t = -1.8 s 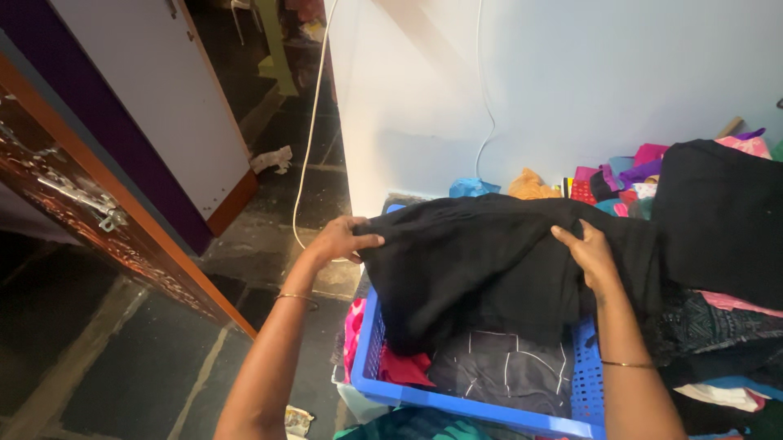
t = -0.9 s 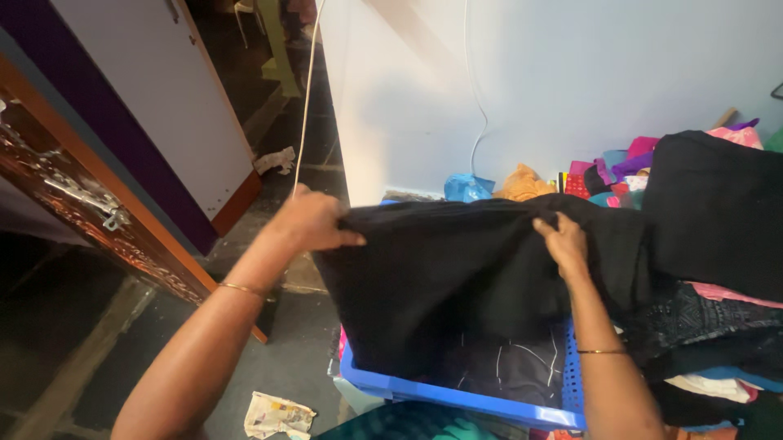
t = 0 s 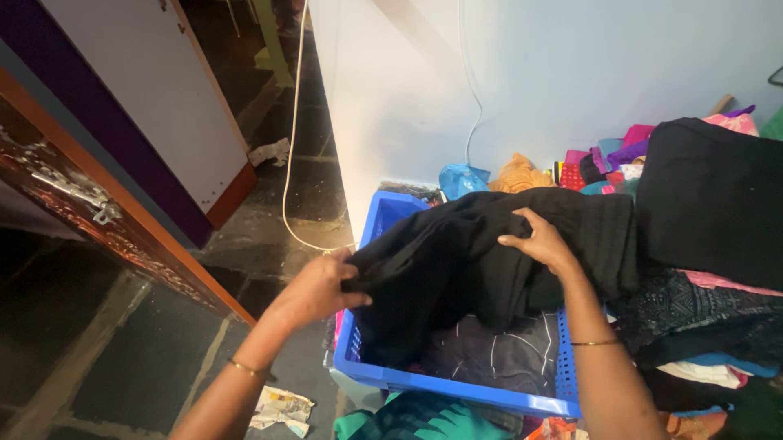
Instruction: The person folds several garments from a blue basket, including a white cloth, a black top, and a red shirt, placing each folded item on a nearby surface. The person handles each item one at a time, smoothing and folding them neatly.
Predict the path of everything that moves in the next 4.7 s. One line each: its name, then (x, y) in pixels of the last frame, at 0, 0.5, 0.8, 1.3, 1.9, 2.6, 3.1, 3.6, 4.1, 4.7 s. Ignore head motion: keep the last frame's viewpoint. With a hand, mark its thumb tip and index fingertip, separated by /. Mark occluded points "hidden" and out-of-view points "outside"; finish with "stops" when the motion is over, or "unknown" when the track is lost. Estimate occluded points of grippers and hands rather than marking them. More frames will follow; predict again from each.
black trousers: (477, 257) (489, 259) (510, 257) (452, 272) (469, 267) (472, 263) (466, 263) (397, 261) (365, 287) (347, 295)
left hand: (363, 303)/(352, 281) (369, 336)/(360, 315) (420, 373)/(412, 354) (328, 205)/(315, 186) (399, 282)/(388, 258) (448, 262)/(441, 248) (396, 254)/(398, 247) (189, 208)/(215, 203) outside/(2, 278) outside/(11, 266)
right hand: (504, 240)/(513, 216) (553, 220)/(571, 201) (564, 211)/(577, 201) (529, 212)/(544, 199) (516, 212)/(524, 204) (502, 224)/(487, 217) (554, 248)/(581, 219) (566, 205)/(591, 177) (670, 172)/(717, 165) (509, 196)/(510, 184)

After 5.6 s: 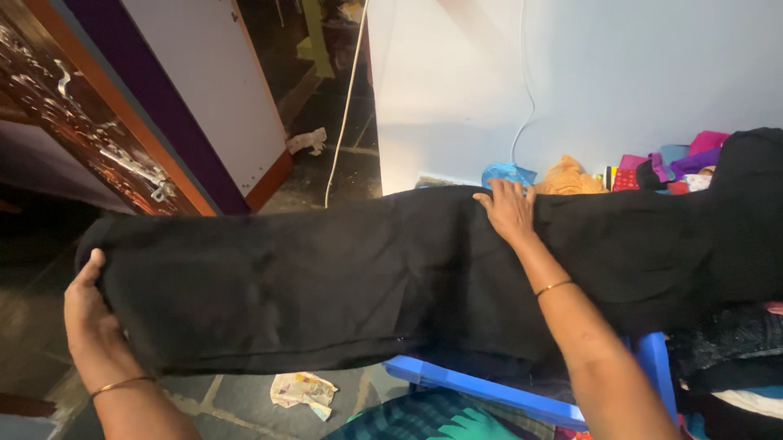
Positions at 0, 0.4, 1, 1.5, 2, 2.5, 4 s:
black trousers: (398, 279) (428, 271) (541, 250) (544, 265) (533, 264) (520, 257) (459, 234)
left hand: (98, 248)/(116, 244) (209, 167)/(207, 160) (574, 272)/(555, 226) (421, 228)/(393, 210) (399, 216)/(384, 204) (359, 207)/(339, 183) (363, 268)/(316, 246)
right hand: (475, 194)/(489, 179) (492, 202)/(475, 204) (555, 227)/(550, 225) (545, 233)/(544, 219) (568, 223)/(568, 206) (518, 246)/(516, 230) (492, 61)/(496, 25)

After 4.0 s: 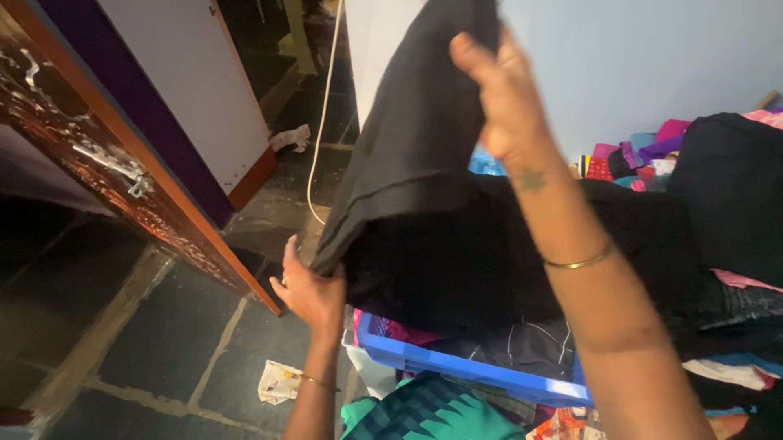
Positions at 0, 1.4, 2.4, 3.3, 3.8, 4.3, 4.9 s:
black trousers: (434, 220) (456, 203) (440, 261) (428, 270) (435, 272) (464, 275) (428, 266)
left hand: (342, 259)/(294, 238) (368, 215)/(363, 195) (364, 256)/(348, 234) (322, 243)/(329, 243) (359, 238)/(347, 215) (492, 261)/(467, 213) (385, 213)/(391, 190)
right hand: (460, 49)/(464, 16) outside (551, 266)/(563, 248) (444, 251)/(455, 221) (419, 246)/(421, 216) (468, 262)/(449, 252) (432, 228)/(434, 208)

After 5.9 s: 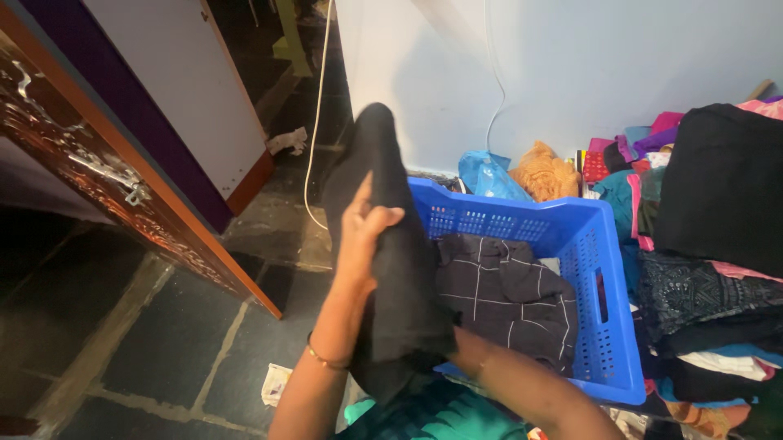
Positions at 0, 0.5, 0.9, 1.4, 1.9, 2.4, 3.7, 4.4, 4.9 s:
black trousers: (391, 263) (411, 303) (414, 305) (404, 298) (399, 295) (438, 307) (688, 262) (709, 277) (682, 276)
left hand: (389, 214)/(383, 175) (429, 238)/(412, 210) (381, 238)/(339, 212) (354, 269)/(346, 273) (361, 273)/(363, 271) (426, 269)/(428, 260) (551, 310)/(550, 280) (540, 338)/(534, 319) (463, 220)/(452, 212)
right hand: (367, 297)/(359, 263) (423, 373)/(417, 339) (448, 415)/(452, 386) (404, 352)/(400, 303) (404, 354)/(401, 308) (440, 284)/(446, 247) outside outside (507, 250)/(504, 225)

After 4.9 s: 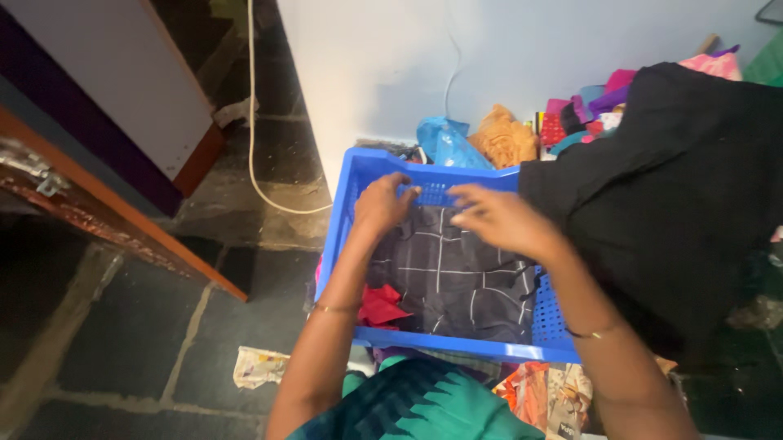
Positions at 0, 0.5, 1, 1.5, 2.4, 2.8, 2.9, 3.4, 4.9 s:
red printed cloth: (380, 307) (380, 307) (380, 311) (393, 249) (404, 196) (395, 203) (395, 203) (386, 197) (410, 211)
left hand: (416, 192)/(406, 184) (400, 197)/(392, 192) (403, 202)/(394, 197) (405, 191)/(398, 198) (402, 188)/(405, 175) (386, 178)/(388, 163) (382, 175)/(382, 160) (358, 168)/(367, 157) (411, 191)/(416, 189)
right hand: (459, 222)/(456, 196) (378, 308)/(359, 294) (380, 305)/(361, 295) (427, 220)/(422, 216) (437, 227)/(448, 189) (422, 256)/(415, 217) (419, 257)/(410, 230) (419, 230)/(418, 210) (407, 228)/(460, 172)

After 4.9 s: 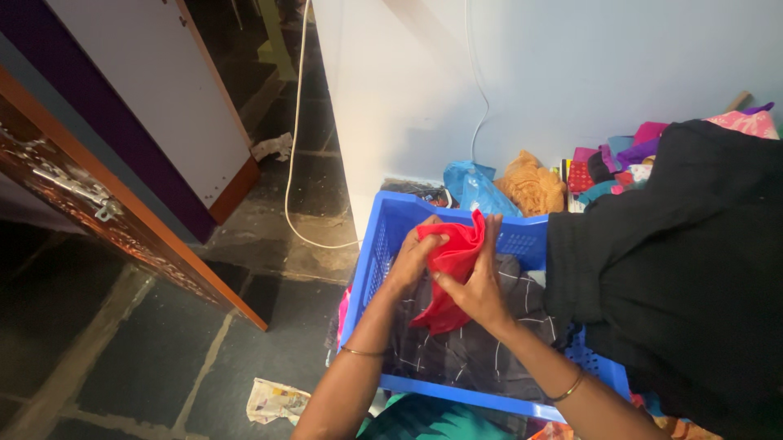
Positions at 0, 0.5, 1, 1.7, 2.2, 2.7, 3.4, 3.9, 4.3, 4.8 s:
red printed cloth: (450, 263) (437, 259) (508, 292) (440, 279) (448, 288) (450, 274) (435, 252) (438, 280) (436, 296) (433, 275)
left hand: (444, 237)/(448, 234) (376, 213)/(385, 209) (448, 239)/(480, 276) (453, 244)/(454, 228) (454, 244)/(471, 247) (461, 247)/(457, 226) (390, 213)/(386, 206) (461, 250)/(471, 223) (441, 232)/(476, 231) (424, 226)/(452, 224)
right hand: (438, 272)/(493, 220) (522, 223)/(520, 226) (518, 220)/(518, 215) (477, 239)/(487, 228) (490, 225)/(513, 215) (461, 250)/(462, 243) (513, 225)/(509, 225) (496, 242)/(502, 241) (466, 266)/(455, 260) (450, 278)/(451, 252)

